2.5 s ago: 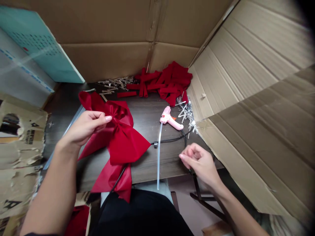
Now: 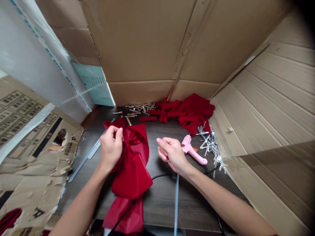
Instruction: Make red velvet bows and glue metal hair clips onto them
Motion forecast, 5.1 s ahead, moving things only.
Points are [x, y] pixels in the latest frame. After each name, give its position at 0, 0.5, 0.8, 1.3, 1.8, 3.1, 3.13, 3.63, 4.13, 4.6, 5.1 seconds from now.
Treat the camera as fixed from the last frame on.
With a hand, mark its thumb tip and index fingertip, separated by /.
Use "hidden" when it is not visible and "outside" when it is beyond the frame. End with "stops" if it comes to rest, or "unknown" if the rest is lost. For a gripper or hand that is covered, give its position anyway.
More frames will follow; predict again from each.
red velvet bow: [129, 154] [129, 163] [129, 170] [130, 170] [128, 164] [129, 155] [129, 154] [130, 153] [131, 147] [134, 143] [134, 150]
pink glue gun: [191, 149] [191, 149] [191, 149] [191, 149] [191, 149] [191, 149] [191, 149] [191, 149] [191, 149] [188, 144] [177, 154]
left hand: [122, 131]/[121, 135] [135, 143]/[138, 143] [146, 150]/[147, 150] [142, 145]/[144, 147] [136, 140]/[138, 141] [132, 143]/[122, 154] [133, 143]/[123, 153] [133, 142]/[125, 151] [134, 139]/[130, 145] [129, 135]/[133, 136] [135, 142]/[135, 145]
right hand: [156, 141]/[165, 151] [157, 140]/[161, 147] [152, 146]/[152, 146] [157, 158]/[156, 147] [155, 163]/[156, 152] [152, 141]/[161, 149] [152, 141]/[159, 148] [155, 131]/[162, 143] [158, 140]/[158, 141] [195, 152]/[194, 148] [175, 159]/[167, 167]

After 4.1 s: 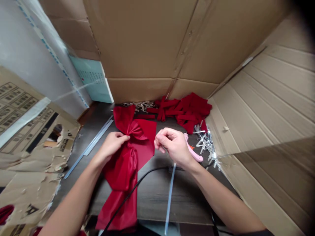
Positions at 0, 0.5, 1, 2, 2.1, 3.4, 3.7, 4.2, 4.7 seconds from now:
red velvet bow: [129, 144] [132, 142] [128, 149] [130, 154] [131, 154] [134, 149] [134, 147] [125, 138] [128, 150]
pink glue gun: [192, 150] [185, 142] [175, 150] [169, 156] [170, 156] [187, 141] [189, 137] [185, 137] [182, 148]
left hand: [131, 137]/[128, 142] [127, 132]/[131, 133] [133, 139]/[133, 141] [136, 144]/[140, 142] [137, 146]/[139, 141] [139, 143]/[136, 137] [136, 140]/[135, 135] [127, 130]/[118, 124] [126, 138]/[112, 129]
right hand: [156, 137]/[156, 138] [191, 150]/[190, 146] [173, 156]/[165, 163] [168, 163]/[168, 181] [169, 163]/[168, 180] [184, 145]/[175, 144] [186, 140]/[179, 139] [189, 144]/[186, 139] [167, 127]/[163, 125]

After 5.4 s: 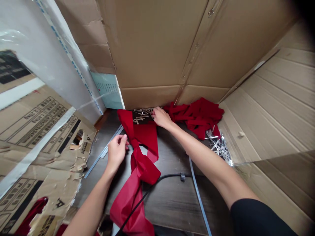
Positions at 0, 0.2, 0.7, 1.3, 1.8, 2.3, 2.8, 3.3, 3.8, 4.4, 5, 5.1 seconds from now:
pink glue gun: [195, 152] [195, 152] [195, 152] [195, 152] [195, 152] [191, 145] [194, 151] [192, 157] [191, 158] [194, 164] [195, 167] [192, 161]
metal hair clip: hidden [162, 117] [173, 131] [165, 140] [162, 146] [158, 144] [160, 149] [159, 148] [160, 149] [156, 145] stops
left hand: [127, 135]/[127, 139] [122, 134]/[124, 137] [144, 132]/[145, 132] [164, 150]/[162, 135] [163, 153]/[166, 137] [165, 156]/[160, 137] [166, 162]/[164, 139] [166, 161]/[163, 138] [166, 163]/[163, 139] [165, 160]/[160, 134] [164, 162]/[160, 134] [164, 164]/[161, 134]
right hand: [154, 116]/[153, 115] [161, 115]/[160, 115] [174, 137]/[176, 135] [167, 146]/[170, 142] [167, 149]/[169, 146] [200, 152]/[196, 147] [189, 158]/[183, 163] [186, 165]/[182, 172] [185, 166]/[181, 170] [188, 172]/[186, 182] [188, 175]/[185, 179] [187, 167]/[186, 169]

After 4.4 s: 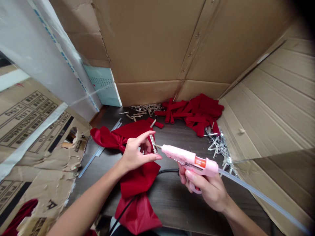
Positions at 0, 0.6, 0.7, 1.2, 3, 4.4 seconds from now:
red velvet bow: [123, 144] [123, 144] [123, 144] [123, 144] hidden [164, 169]
pink glue gun: [192, 163] [194, 166] [191, 159] [192, 144] [201, 151] [201, 151]
metal hair clip: [153, 144] [152, 144] [154, 146] [153, 146] [171, 152] [167, 167]
left hand: [162, 158]/[157, 132] [161, 161]/[157, 132] [161, 163]/[158, 132] [155, 169]/[158, 131] unknown
right hand: [186, 172]/[184, 182] [186, 174]/[183, 178] [185, 166]/[184, 168] [192, 149]/[193, 147] [170, 155]/[169, 160] [168, 169]/[173, 174]

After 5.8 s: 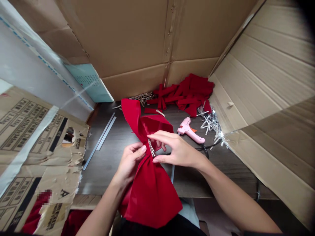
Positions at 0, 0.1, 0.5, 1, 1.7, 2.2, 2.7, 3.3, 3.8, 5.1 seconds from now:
red velvet bow: [149, 154] [148, 154] [151, 158] [150, 159] [149, 156] [145, 158] [144, 161] [132, 154] hidden [101, 197]
metal hair clip: [151, 148] [151, 148] [155, 152] [153, 154] [152, 153] [149, 151] [146, 154] [129, 152] hidden [101, 202]
black cable: hidden hidden hidden hidden hidden hidden hidden [152, 163] [172, 212] [169, 210]
left hand: [149, 147]/[150, 147] [149, 147]/[149, 148] [151, 151]/[149, 154] [151, 154]/[148, 156] [149, 150]/[146, 152] [148, 150]/[145, 151] [150, 154]/[148, 160] [134, 151]/[135, 151] unknown
right hand: [153, 162]/[146, 139] [153, 162]/[145, 138] [155, 165]/[150, 145] [153, 169]/[150, 149] [152, 166]/[144, 142] [149, 166]/[142, 140] [145, 171]/[138, 145] [153, 167]/[151, 165] [172, 214]/[172, 212] [163, 207]/[164, 208]

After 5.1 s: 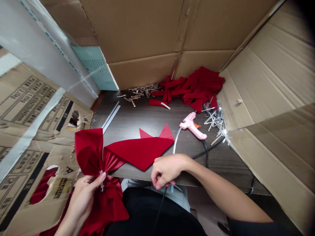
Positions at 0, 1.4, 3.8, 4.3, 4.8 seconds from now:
red velvet bow: [102, 176] [98, 181] hidden hidden hidden
metal hair clip: [102, 180] [96, 188] hidden hidden hidden
black cable: [164, 193] [164, 192] [160, 193] [162, 191] [151, 193]
left hand: [108, 173]/[108, 176] [102, 186]/[99, 188] unknown
right hand: [159, 189]/[160, 191] [157, 188]/[159, 190] [159, 194]/[163, 187] [156, 191]/[164, 188] [134, 195]/[124, 179]

